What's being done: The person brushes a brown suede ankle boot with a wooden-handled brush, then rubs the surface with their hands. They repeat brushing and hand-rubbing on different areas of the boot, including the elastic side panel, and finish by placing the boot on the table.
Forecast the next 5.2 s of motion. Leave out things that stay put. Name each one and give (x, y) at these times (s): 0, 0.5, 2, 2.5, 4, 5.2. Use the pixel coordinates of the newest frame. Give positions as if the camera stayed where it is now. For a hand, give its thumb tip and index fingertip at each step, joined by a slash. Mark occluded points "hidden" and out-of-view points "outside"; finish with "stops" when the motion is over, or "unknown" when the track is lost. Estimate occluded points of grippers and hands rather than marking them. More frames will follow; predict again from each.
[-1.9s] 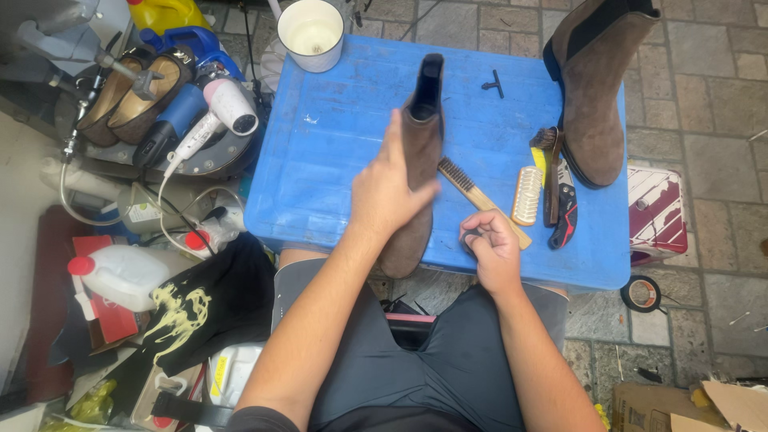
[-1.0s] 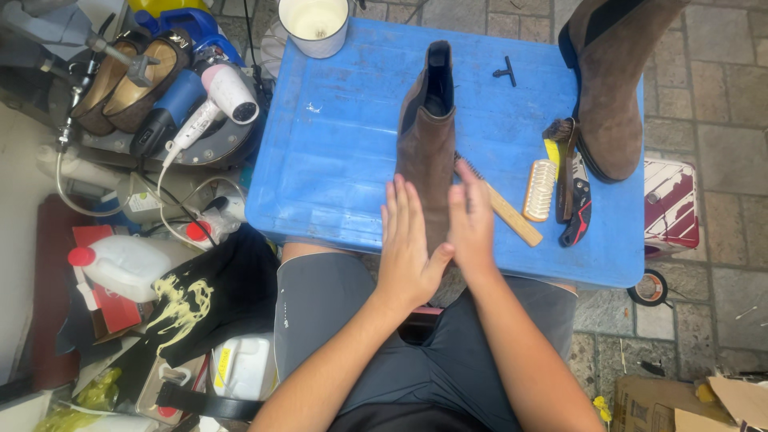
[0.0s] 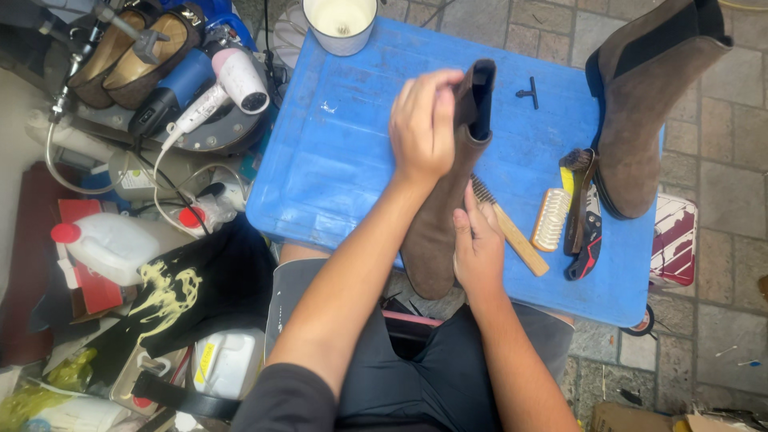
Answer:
brown suede ankle boot: (446, 186) (443, 180) (445, 186) (442, 179) (416, 190) (413, 174)
small dark sandpaper piece: hidden (470, 228) hidden hidden (464, 243) hidden
left hand: (444, 89)/(450, 73) (412, 124)/(413, 94) (432, 92)/(395, 36) (422, 189)/(405, 142) (443, 293)/(364, 238) (540, 233)/(503, 135)
right hand: (456, 213)/(469, 185) (441, 221)/(470, 179) (448, 220)/(464, 187) (449, 222)/(465, 189) (475, 213)/(463, 189) (504, 218)/(465, 196)

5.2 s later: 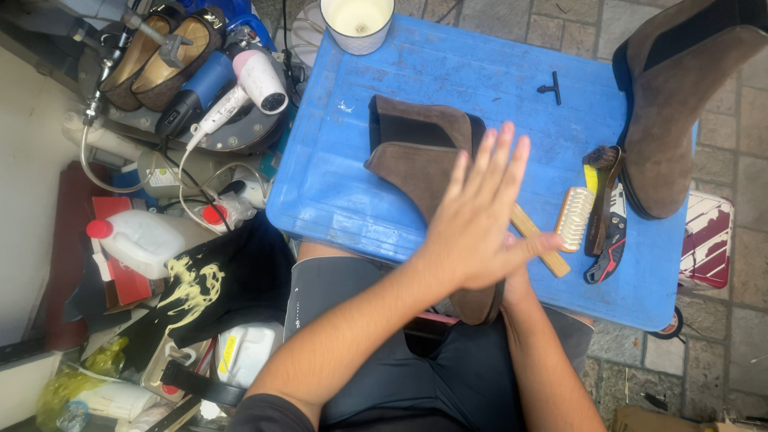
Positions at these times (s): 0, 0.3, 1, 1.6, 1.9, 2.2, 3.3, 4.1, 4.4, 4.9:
brown suede ankle boot: (426, 174) (444, 204) (438, 206) (428, 201) (427, 197) (414, 184) (419, 200) (422, 196) (433, 200) (434, 188)
small dark sandpaper piece: hidden hidden hidden hidden (481, 270) (471, 290) (468, 284) (478, 283) (478, 282) (509, 283)
left hand: (556, 243)/(518, 138) (479, 108)/(444, 38) (490, 94)/(486, 67) (455, 150)/(461, 132) (460, 161)/(463, 136) (491, 208)/(456, 158) (390, 108)/(374, 91) (338, 94)/(325, 76) (437, 121)/(423, 104) (348, 152)/(383, 137)
right hand: (520, 222)/(480, 196) (481, 241)/(474, 184) (468, 245)/(468, 196) (454, 238)/(466, 194) (442, 296)/(472, 215) (431, 334)/(463, 221) (424, 328)/(456, 221) (436, 329)/(471, 219) (441, 327)/(477, 219) (487, 301)/(496, 216)

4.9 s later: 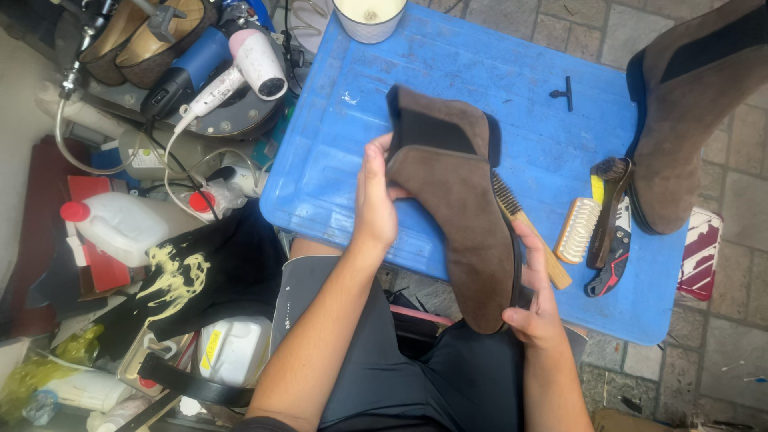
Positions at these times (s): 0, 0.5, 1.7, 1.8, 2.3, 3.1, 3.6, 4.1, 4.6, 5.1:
brown suede ankle boot: (454, 192) (494, 206) (468, 182) (475, 184) (448, 195) (437, 200) (458, 201) (464, 182) (439, 196) (438, 195)
small dark sandpaper piece: (524, 296) (578, 301) hidden hidden hidden hidden hidden hidden (560, 339) (545, 376)
left hand: (367, 148)/(402, 133) (449, 182)/(461, 144) (411, 142)/(381, 126) (438, 154)/(380, 121) (726, 332)/(750, 231) (605, 195)/(643, 149) (544, 193)/(560, 155) (367, 126)/(386, 120) (399, 120)/(394, 119) (381, 137)/(384, 124)
right hand: (502, 314)/(513, 224) (590, 274)/(575, 243) (517, 266)/(538, 243) (520, 265)/(542, 239) (494, 288)/(526, 254) (490, 285)/(534, 242) (498, 279)/(530, 244) (511, 270)/(526, 248) (524, 339)/(530, 310) (480, 259)/(457, 233)

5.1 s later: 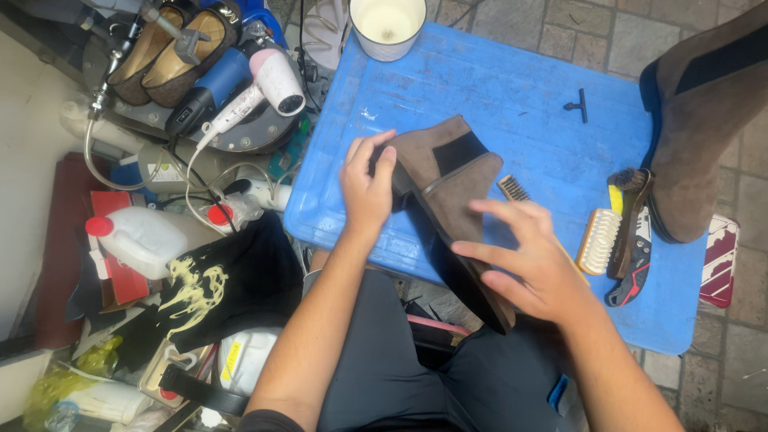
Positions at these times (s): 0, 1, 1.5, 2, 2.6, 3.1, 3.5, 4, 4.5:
left hand: (389, 146)/(392, 134) (378, 155)/(392, 134) stops
right hand: (490, 271)/(467, 244) (445, 207)/(421, 194) (463, 267)/(488, 256) (461, 273)/(489, 259) (482, 266)/(461, 243) (468, 212)/(438, 179) (494, 288)/(460, 270) (489, 301)/(502, 300) (441, 243)/(457, 245)

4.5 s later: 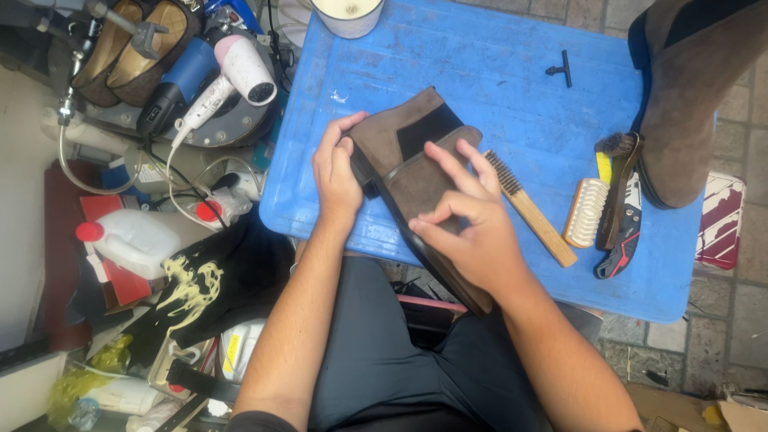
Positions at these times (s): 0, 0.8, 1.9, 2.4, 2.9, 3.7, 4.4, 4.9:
brown suede ankle boot: (418, 186) (422, 195) (426, 190) (411, 199) (418, 190) (423, 206) (404, 215) (420, 184)
left hand: (344, 142)/(362, 117) (346, 145)/(365, 120) (346, 149)/(366, 120) (362, 108)/(370, 134) (361, 104)/(362, 143) (366, 102)/(367, 144) (357, 88)/(406, 104) (338, 92)/(389, 83)
right hand: (419, 231)/(436, 232) (480, 265)/(438, 236) (432, 265)/(391, 213) (382, 307)/(365, 226) (414, 333)/(382, 259) (454, 225)/(450, 176) (467, 304)/(497, 230) (543, 248)/(466, 168)

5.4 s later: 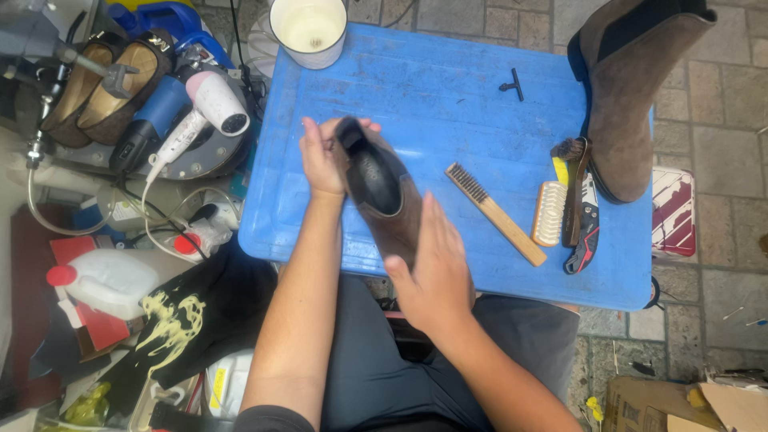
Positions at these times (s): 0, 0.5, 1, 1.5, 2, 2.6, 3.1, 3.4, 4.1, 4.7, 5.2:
brown suede ankle boot: (390, 206) (406, 213) (390, 203) (410, 215) (400, 196) (400, 203) (393, 196) (412, 205) (396, 207) (391, 229) (368, 227)
left hand: (296, 117)/(360, 121) (308, 117)/(364, 121) (305, 114)/(378, 109) (325, 113)/(383, 117) (333, 108)/(386, 115) (320, 101)/(378, 106) (327, 95)/(373, 102) (337, 88)/(357, 131) (272, 115)/(303, 164) (225, 203)/(296, 190) (235, 237)/(272, 215)
right hand: (386, 254)/(430, 190) (484, 287)/(497, 225) (382, 263)/(438, 207) (459, 256)/(486, 216) (373, 227)/(429, 165) (426, 273)/(455, 206) (376, 184)/(397, 138) (479, 279)/(491, 215) (488, 271)/(533, 220) (472, 276)/(496, 227) (391, 233)/(403, 183)

